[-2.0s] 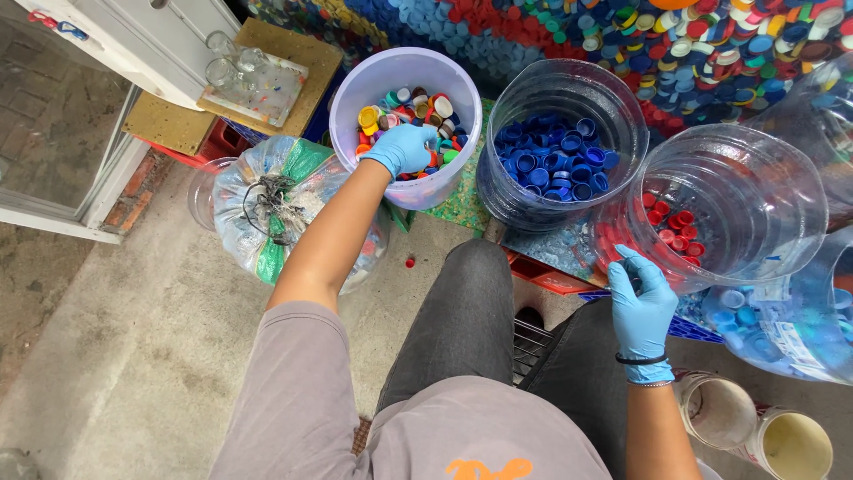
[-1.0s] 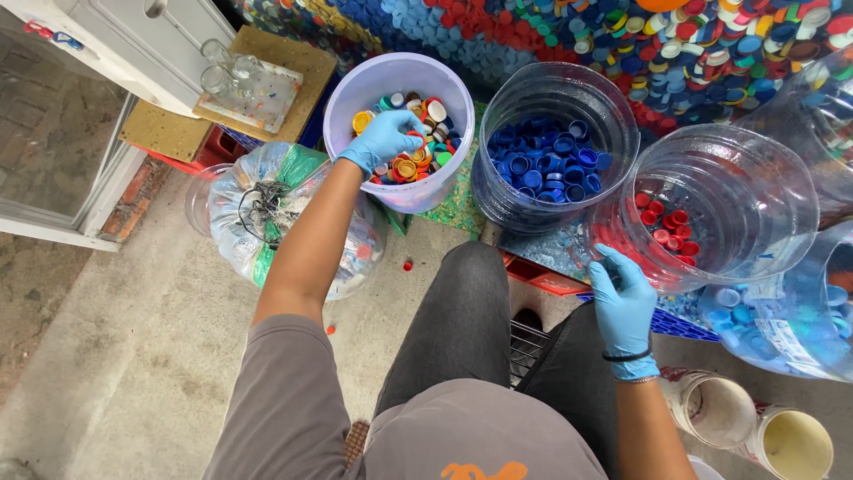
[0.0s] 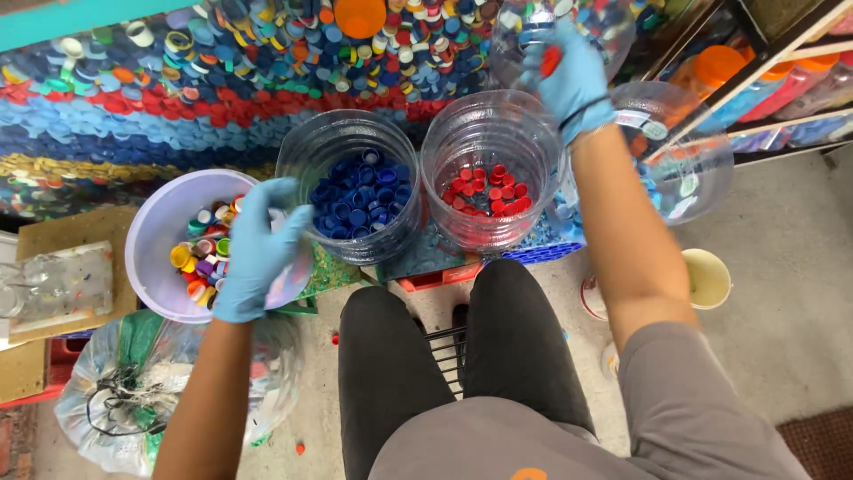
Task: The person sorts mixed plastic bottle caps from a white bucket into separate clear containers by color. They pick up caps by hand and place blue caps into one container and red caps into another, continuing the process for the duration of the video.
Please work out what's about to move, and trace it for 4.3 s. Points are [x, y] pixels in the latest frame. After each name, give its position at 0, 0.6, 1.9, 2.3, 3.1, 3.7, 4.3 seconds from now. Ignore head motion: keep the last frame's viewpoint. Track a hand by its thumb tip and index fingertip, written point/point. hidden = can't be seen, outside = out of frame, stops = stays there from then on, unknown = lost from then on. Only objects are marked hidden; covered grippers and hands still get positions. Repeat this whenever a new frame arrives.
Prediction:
orange-red bottle cap: hidden hidden [400, 227] [559, 20] hidden hidden hidden
left hand: [309, 210]/[297, 189] [269, 265]/[269, 269] [403, 225]/[404, 216] [256, 219]/[263, 211] [246, 257]/[252, 245] [226, 251]/[227, 249] [248, 253]/[253, 237]
right hand: [548, 27]/[533, 36] [575, 19]/[568, 34] [389, 235]/[380, 202] [544, 29]/[564, 24] [456, 224]/[448, 211] [444, 261]/[438, 245] [441, 264]/[435, 248]

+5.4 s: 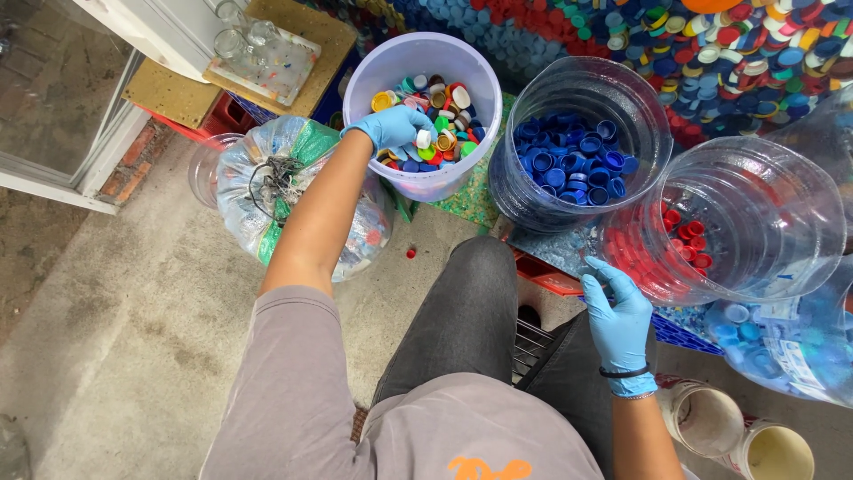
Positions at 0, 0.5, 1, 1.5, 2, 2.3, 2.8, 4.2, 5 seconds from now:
red bottle cap: hidden hidden hidden hidden hidden [453, 121] [570, 178] hidden hidden
left hand: [416, 138]/[437, 139] [447, 115]/[457, 85] [453, 128]/[453, 93] [451, 109]/[454, 102] [455, 124]/[451, 116] [452, 120]/[448, 115] [564, 173]/[569, 166] [423, 124]/[418, 126] [460, 111]/[462, 106]
right hand: [586, 277]/[592, 259] [592, 280]/[596, 262] [594, 280]/[598, 264] [593, 281]/[599, 264] [586, 280]/[591, 264] [587, 280]/[592, 263] [597, 170]/[573, 154] [687, 277]/[681, 259] [644, 280]/[642, 262]

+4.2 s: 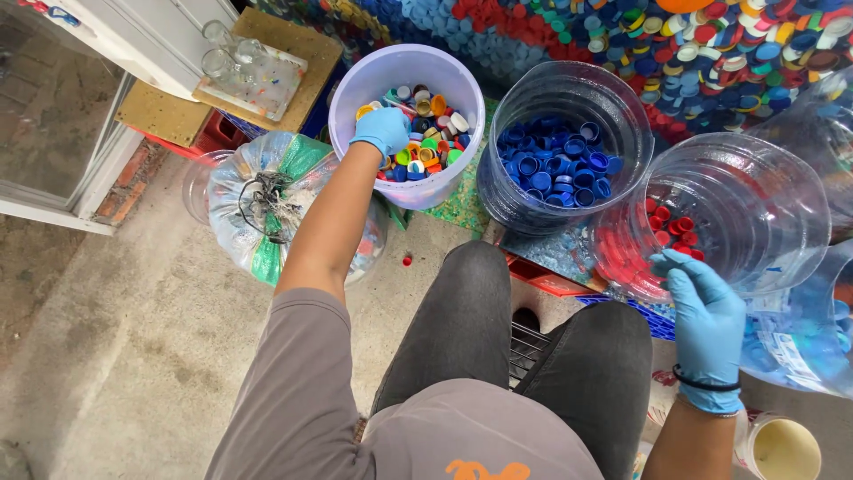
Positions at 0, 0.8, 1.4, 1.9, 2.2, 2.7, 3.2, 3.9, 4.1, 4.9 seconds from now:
red bottle cap: hidden [442, 116] [437, 142] [440, 132] [522, 151] [733, 233] hidden hidden hidden hidden
left hand: [410, 132]/[405, 134] [446, 118]/[448, 113] [443, 140]/[448, 127] [433, 122]/[436, 117] [433, 147]/[422, 123] [421, 172]/[415, 172] [400, 138]/[397, 138] [408, 128]/[415, 116] [400, 134]/[416, 121] [393, 123]/[409, 122]
right hand: [673, 272]/[666, 254] [631, 276]/[628, 259] [432, 153]/[433, 126] [436, 143]/[438, 116] [518, 166]/[523, 135] [744, 228]/[770, 193] [701, 256]/[712, 234] [655, 270]/[665, 244] [653, 270]/[663, 244] [648, 275]/[656, 252]

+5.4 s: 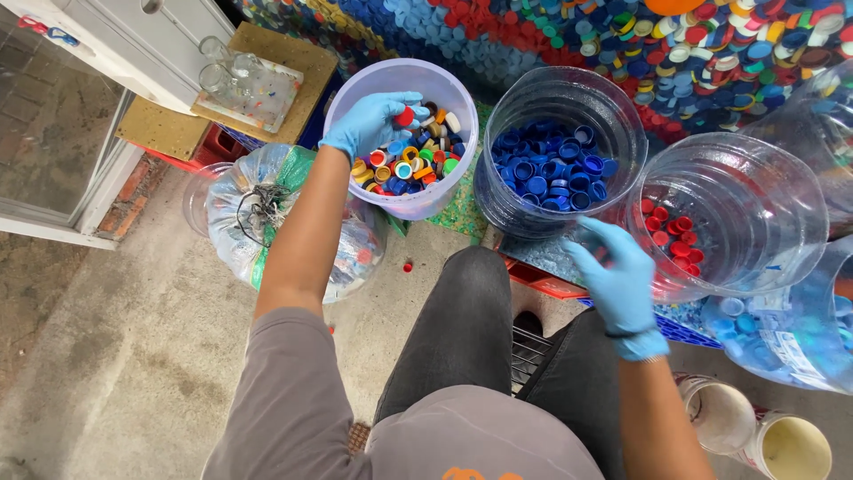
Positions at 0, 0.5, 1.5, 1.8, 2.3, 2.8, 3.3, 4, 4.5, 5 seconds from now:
red bottle cap: [403, 117] [441, 136] hidden hidden hidden hidden hidden hidden hidden hidden
red bottle cap: hidden hidden hidden hidden hidden hidden hidden [394, 140] [399, 125] [405, 108]
left hand: [406, 111]/[424, 94] [457, 144]/[463, 112] [390, 136]/[409, 120] [390, 136]/[399, 127] [376, 127]/[390, 121] [375, 127]/[383, 121] [396, 145]/[411, 134] [385, 135]/[399, 129] [394, 135]/[414, 127] [407, 108]/[414, 105]
right hand: [563, 246]/[577, 218] [441, 154]/[443, 125] [741, 249]/[768, 225] [718, 273]/[734, 251] [680, 268]/[691, 248] [638, 255]/[644, 236] [638, 264]/[645, 245] [636, 267]/[642, 248] [633, 268]/[640, 250] [620, 259]/[624, 241]

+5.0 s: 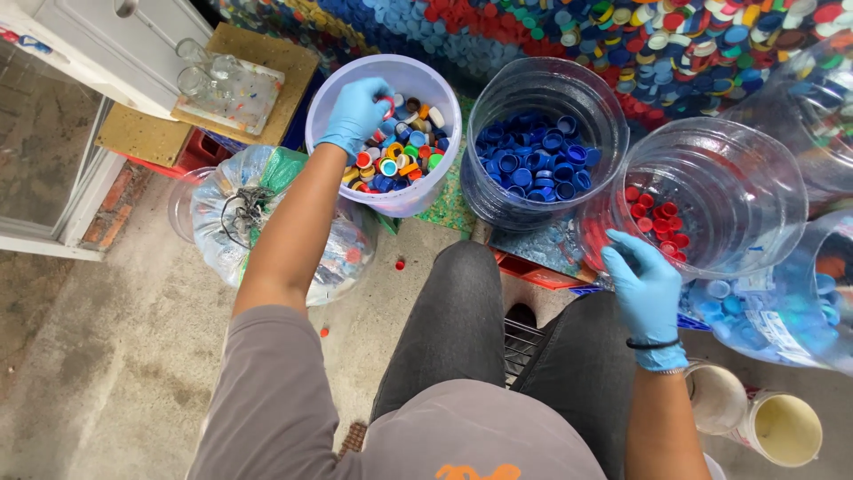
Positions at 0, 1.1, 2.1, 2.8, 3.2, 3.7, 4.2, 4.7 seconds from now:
red bottle cap: [386, 107] [710, 215] hidden hidden hidden hidden hidden hidden
left hand: [388, 106]/[395, 103] [425, 114]/[429, 97] [383, 157]/[375, 150] [388, 121]/[397, 120] [369, 149]/[377, 146] [429, 150]/[440, 136] [419, 157]/[423, 156] [432, 133]/[431, 121]
right hand: [606, 249]/[609, 231] [808, 182]/[756, 193] [621, 206]/[604, 191] [620, 225]/[604, 210] [615, 230]/[599, 216] [613, 230]/[598, 217] [614, 232]/[598, 221] [588, 231]/[581, 215]

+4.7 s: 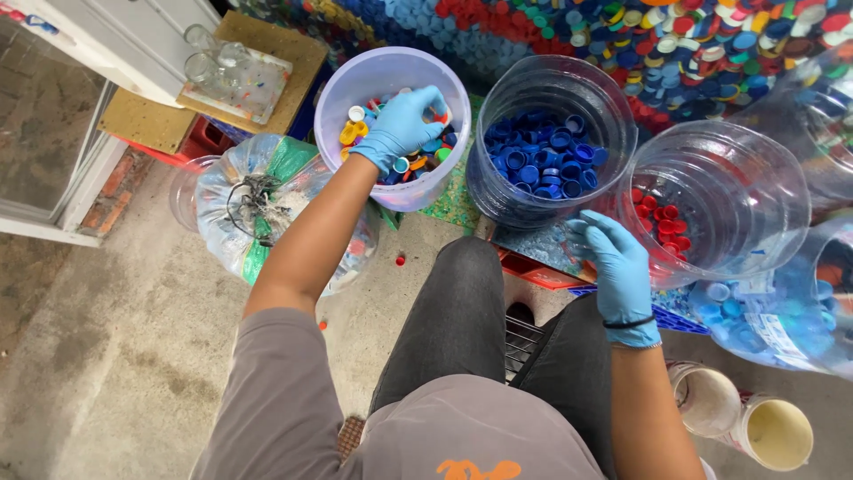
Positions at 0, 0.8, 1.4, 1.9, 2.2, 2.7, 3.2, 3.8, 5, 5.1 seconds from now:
orange-red bottle cap: [441, 119] [610, 181] outside hidden hidden hidden hidden hidden hidden hidden
left hand: [439, 127]/[438, 115] [599, 198]/[618, 186] [483, 138]/[493, 111] [388, 184]/[379, 171] [386, 180]/[382, 171] [396, 176]/[387, 165] [399, 183]/[391, 173] [414, 179]/[398, 172] [420, 134]/[421, 124] [423, 134]/[425, 124]
right hand: [590, 229]/[583, 213] [602, 177]/[601, 169] outside outside [730, 196]/[737, 172] [602, 241]/[599, 219] [600, 247]/[596, 228] [595, 250]/[592, 231] [413, 147]/[415, 119] [425, 147]/[432, 117]

